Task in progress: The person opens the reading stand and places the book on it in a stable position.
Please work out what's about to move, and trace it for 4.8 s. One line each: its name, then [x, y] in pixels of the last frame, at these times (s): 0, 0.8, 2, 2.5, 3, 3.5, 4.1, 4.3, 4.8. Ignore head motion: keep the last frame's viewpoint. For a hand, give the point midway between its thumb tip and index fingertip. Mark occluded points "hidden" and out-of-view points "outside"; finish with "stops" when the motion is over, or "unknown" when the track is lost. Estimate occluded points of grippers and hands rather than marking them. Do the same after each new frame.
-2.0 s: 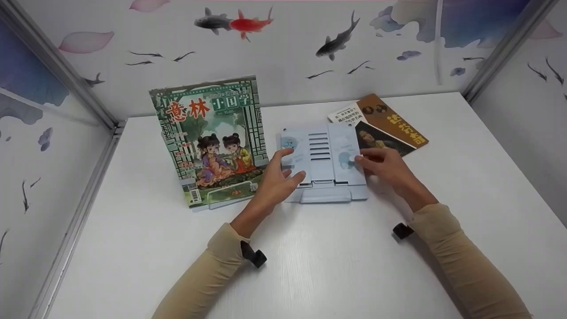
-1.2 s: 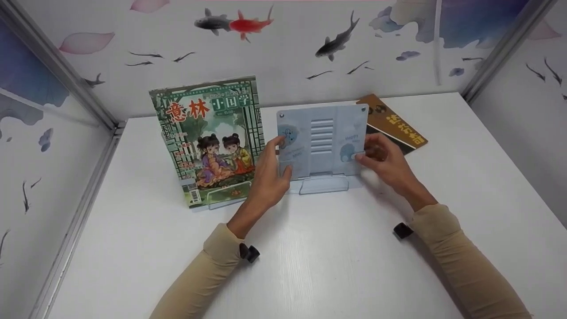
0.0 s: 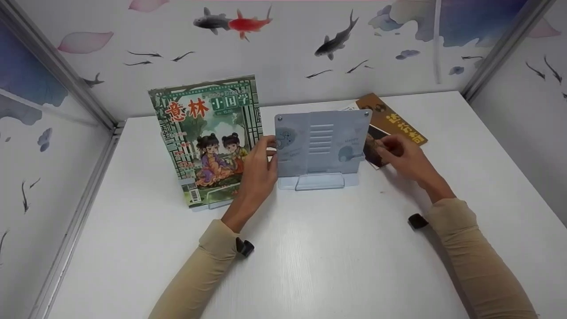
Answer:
light blue folding reading stand: [321, 148] [320, 149] [317, 167] [313, 171] [307, 171] stops
left hand: [283, 148] [287, 150] [297, 135] [316, 137] [309, 136] [308, 133] [310, 130] [313, 130] [315, 130]
right hand: [381, 147] [363, 158] [338, 197] [324, 199] [348, 187] [345, 189] [337, 188] stops

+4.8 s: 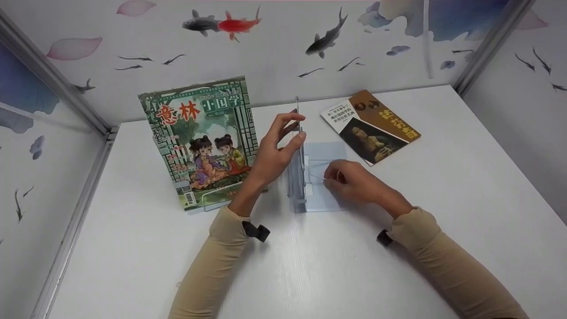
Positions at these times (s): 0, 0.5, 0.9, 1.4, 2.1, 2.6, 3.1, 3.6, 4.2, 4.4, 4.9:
light blue folding reading stand: [302, 168] [310, 167] [323, 166] [331, 166] [328, 164] [329, 165] [329, 166] [327, 166] [323, 155] [322, 150] [318, 147]
left hand: [307, 128] [320, 128] [337, 127] [345, 130] [322, 129] [308, 139] [302, 148] [301, 149] [291, 151] [289, 153] [284, 157]
right hand: [330, 182] [334, 180] [336, 182] [351, 178] [345, 165] [358, 163] [359, 188] [346, 191] [359, 177] [365, 167] [360, 156]

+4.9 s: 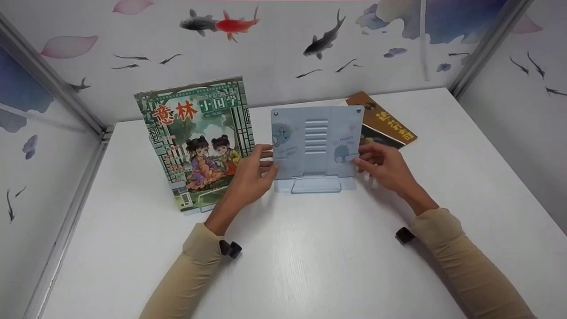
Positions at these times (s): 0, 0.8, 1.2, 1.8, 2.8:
brown book with Mona Lisa cover: [369, 128] [369, 128] [376, 128] [387, 140] [400, 155]
left hand: [282, 158] [312, 155] [368, 168] [379, 168] [378, 167]
right hand: [357, 158] [385, 126] [390, 131] [410, 147] [424, 166]

